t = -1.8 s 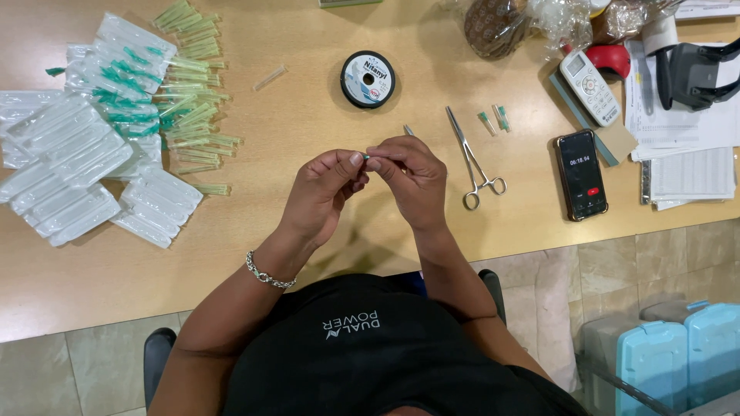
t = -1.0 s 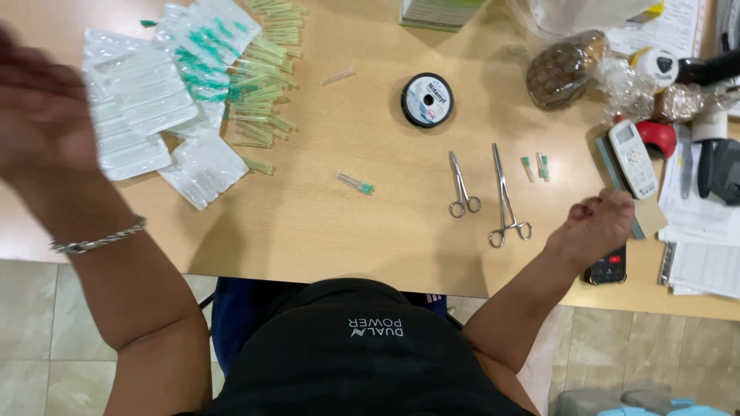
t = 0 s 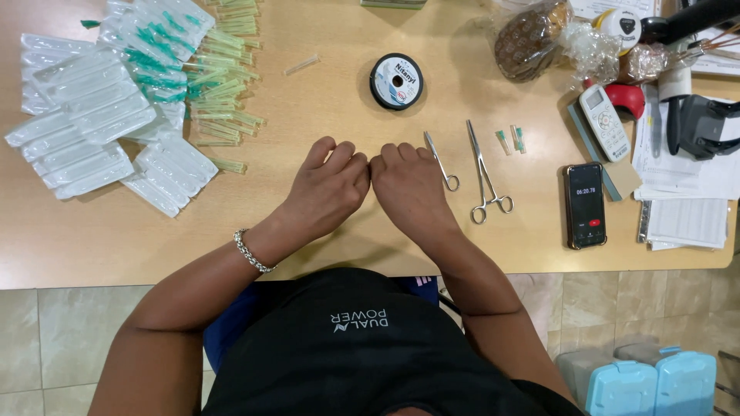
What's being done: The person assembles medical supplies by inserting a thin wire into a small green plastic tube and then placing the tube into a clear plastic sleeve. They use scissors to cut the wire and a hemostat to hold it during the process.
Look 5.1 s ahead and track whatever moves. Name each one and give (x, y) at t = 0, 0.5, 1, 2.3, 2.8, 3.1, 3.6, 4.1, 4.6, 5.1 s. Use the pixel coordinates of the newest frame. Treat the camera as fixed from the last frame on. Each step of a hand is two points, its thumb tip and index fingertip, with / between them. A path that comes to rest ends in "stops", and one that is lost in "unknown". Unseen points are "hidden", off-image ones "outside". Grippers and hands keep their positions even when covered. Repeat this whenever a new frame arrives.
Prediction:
thin needle with nylon thread: hidden (364, 165) (377, 171) (381, 173) stops
left hand: (363, 169)/(359, 171) (357, 172)/(354, 168) (373, 176)/(373, 173) (378, 179)/(376, 175) stops
right hand: (381, 170)/(386, 172) (382, 184)/(390, 169) (390, 154)/(376, 151) (386, 147)/(387, 153) (383, 154)/(388, 161) (383, 154)/(388, 160) (384, 151)/(387, 158) (385, 153)/(384, 159) (387, 151)/(385, 158) (444, 181)/(438, 177)

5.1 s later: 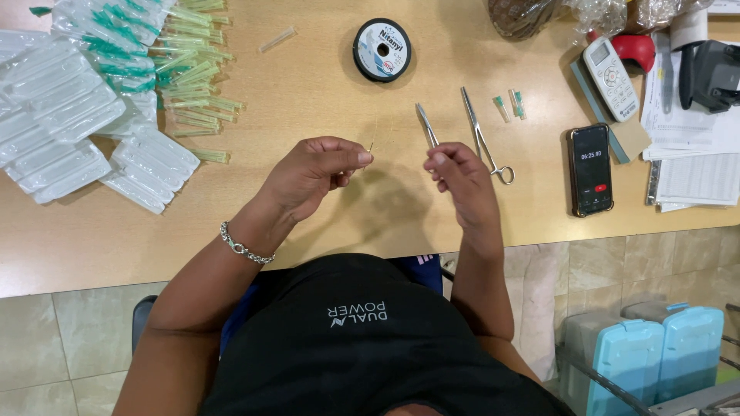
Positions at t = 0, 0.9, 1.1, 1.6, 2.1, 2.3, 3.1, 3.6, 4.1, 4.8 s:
long steel hemostat: (480, 141) (478, 149) (477, 150) (455, 149) (377, 168) (377, 169) (378, 167) (377, 166) (385, 167) (375, 163)
thin needle with nylon thread: (371, 148) (363, 135) (362, 134) (357, 126) (365, 134) stops
left hand: (366, 158)/(365, 157) (365, 143)/(363, 142) (364, 143)/(363, 142) (363, 140)/(358, 136) (366, 147)/(364, 141) (367, 149)/(365, 143) (360, 152)/(360, 140) (357, 150)/(359, 138) (355, 143)/(356, 135) (361, 143)/(362, 138)
right hand: (437, 155)/(431, 151) (478, 196)/(499, 173) (476, 196)/(495, 180) (426, 214)/(423, 194) (448, 226)/(371, 231) (446, 228)/(372, 232) (447, 226)/(388, 235) (424, 215)/(390, 235) (436, 215)/(376, 234) (443, 211)/(365, 233)

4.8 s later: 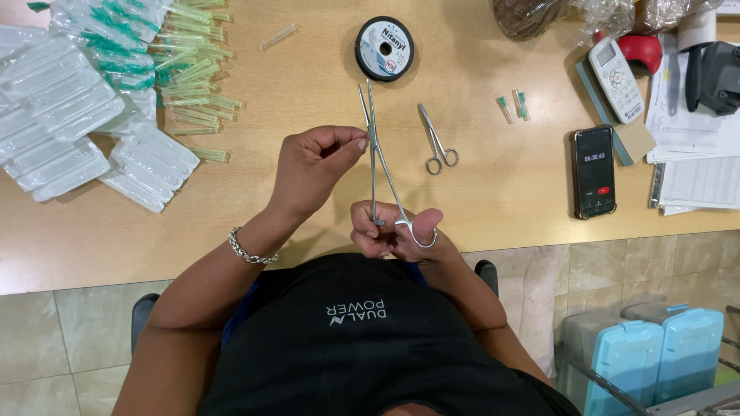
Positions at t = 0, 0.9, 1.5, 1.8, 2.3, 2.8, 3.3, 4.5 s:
right hand: (447, 213)/(369, 234) (426, 208)/(377, 238) (453, 221)/(373, 242) (446, 216)/(376, 242) (444, 211)/(382, 241) (435, 207)/(391, 241) (433, 209)/(370, 239) (439, 206)/(381, 238)

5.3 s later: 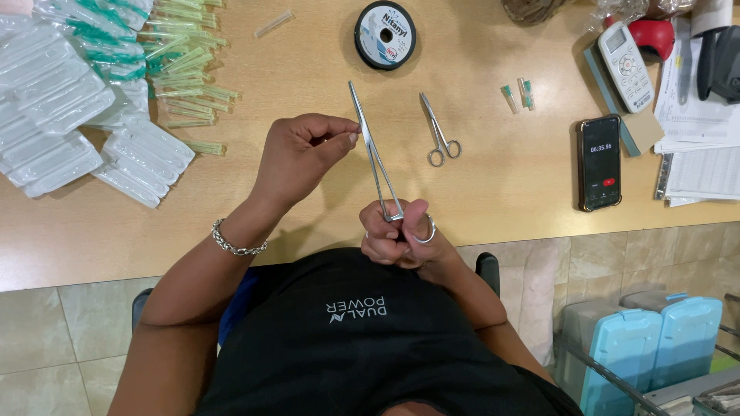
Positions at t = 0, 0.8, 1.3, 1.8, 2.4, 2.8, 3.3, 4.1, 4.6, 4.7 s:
long steel hemostat: (378, 163) (384, 166) (477, 132) (483, 127) (483, 140) stops
thin needle with nylon thread: (358, 132) (357, 133) (347, 119) (356, 134) (366, 161) (363, 166) (358, 155) (361, 166) (343, 152) (340, 158)
left hand: (351, 139)/(359, 129) (356, 137)/(359, 126) (348, 128)/(351, 111) (358, 141)/(362, 127) (362, 171)/(363, 167) (364, 175)/(369, 171) (354, 164)/(367, 163) (352, 173)/(365, 156) (338, 157)/(350, 135) (336, 151)/(348, 135)
right hand: (430, 198)/(391, 234) (444, 216)/(368, 232) (461, 180)/(480, 170) (473, 157)/(480, 145) (381, 139)/(374, 150) (383, 139)/(375, 150) (372, 141)/(368, 146) (367, 140)/(361, 142) (359, 161)/(351, 163) (355, 166)/(345, 168)

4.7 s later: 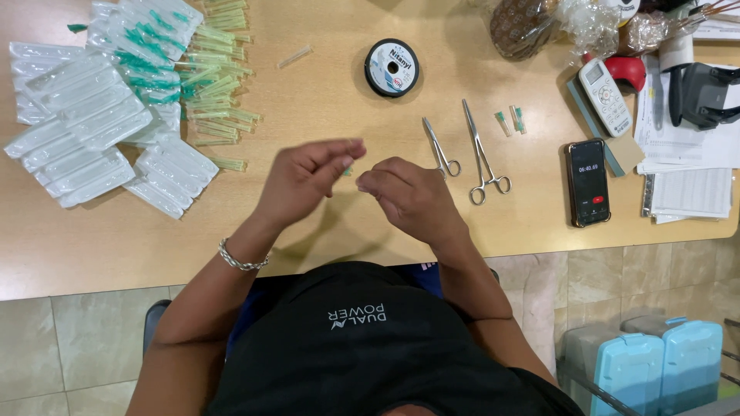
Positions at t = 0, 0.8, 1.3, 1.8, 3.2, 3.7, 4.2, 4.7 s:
thin needle with nylon thread: (355, 171) (356, 164) (360, 154) (365, 172) (359, 177) (360, 171) (366, 174) (364, 166)
left hand: (352, 165)/(362, 152) (354, 167)/(362, 151) (354, 165)/(370, 161) (355, 174)/(365, 167) (347, 185)/(342, 161) (348, 184)/(354, 167) (362, 181)/(359, 174) (353, 167)/(354, 168)
right hand: (369, 179)/(360, 180) (366, 172)/(364, 175) (370, 169)/(370, 173) (392, 158)/(391, 160) (365, 171)/(367, 173) (372, 166)/(370, 169) (371, 166)/(370, 172) (369, 170)/(376, 156)

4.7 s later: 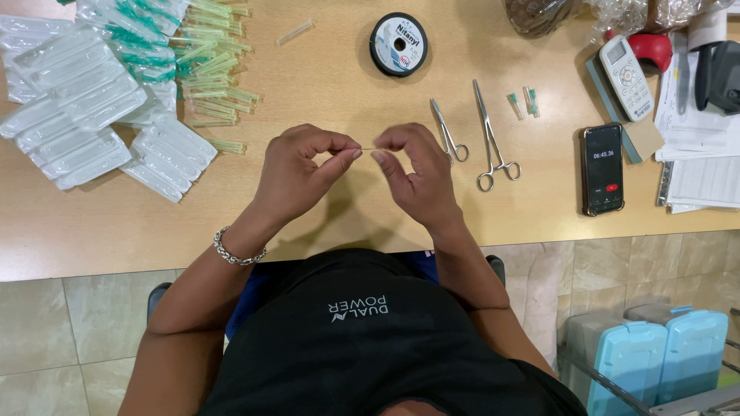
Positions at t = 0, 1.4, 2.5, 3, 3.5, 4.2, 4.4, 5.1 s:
thin needle with nylon thread: (368, 149) (356, 157) (375, 117) (368, 141) (371, 143) (367, 151) (368, 151) (363, 160)
left hand: (356, 150)/(357, 151) (358, 162)/(356, 155) (369, 115)/(378, 110) (358, 141)/(375, 138) (361, 141)/(376, 138) (359, 148)/(367, 131) (356, 149)/(365, 127) (363, 161)/(371, 162)
right hand: (372, 153)/(380, 138) (363, 155)/(360, 152) (409, 126)/(406, 129) (391, 136)/(388, 139) (386, 138)/(384, 141) (369, 156)/(370, 143) (363, 172)/(378, 129) (368, 164)/(368, 148)

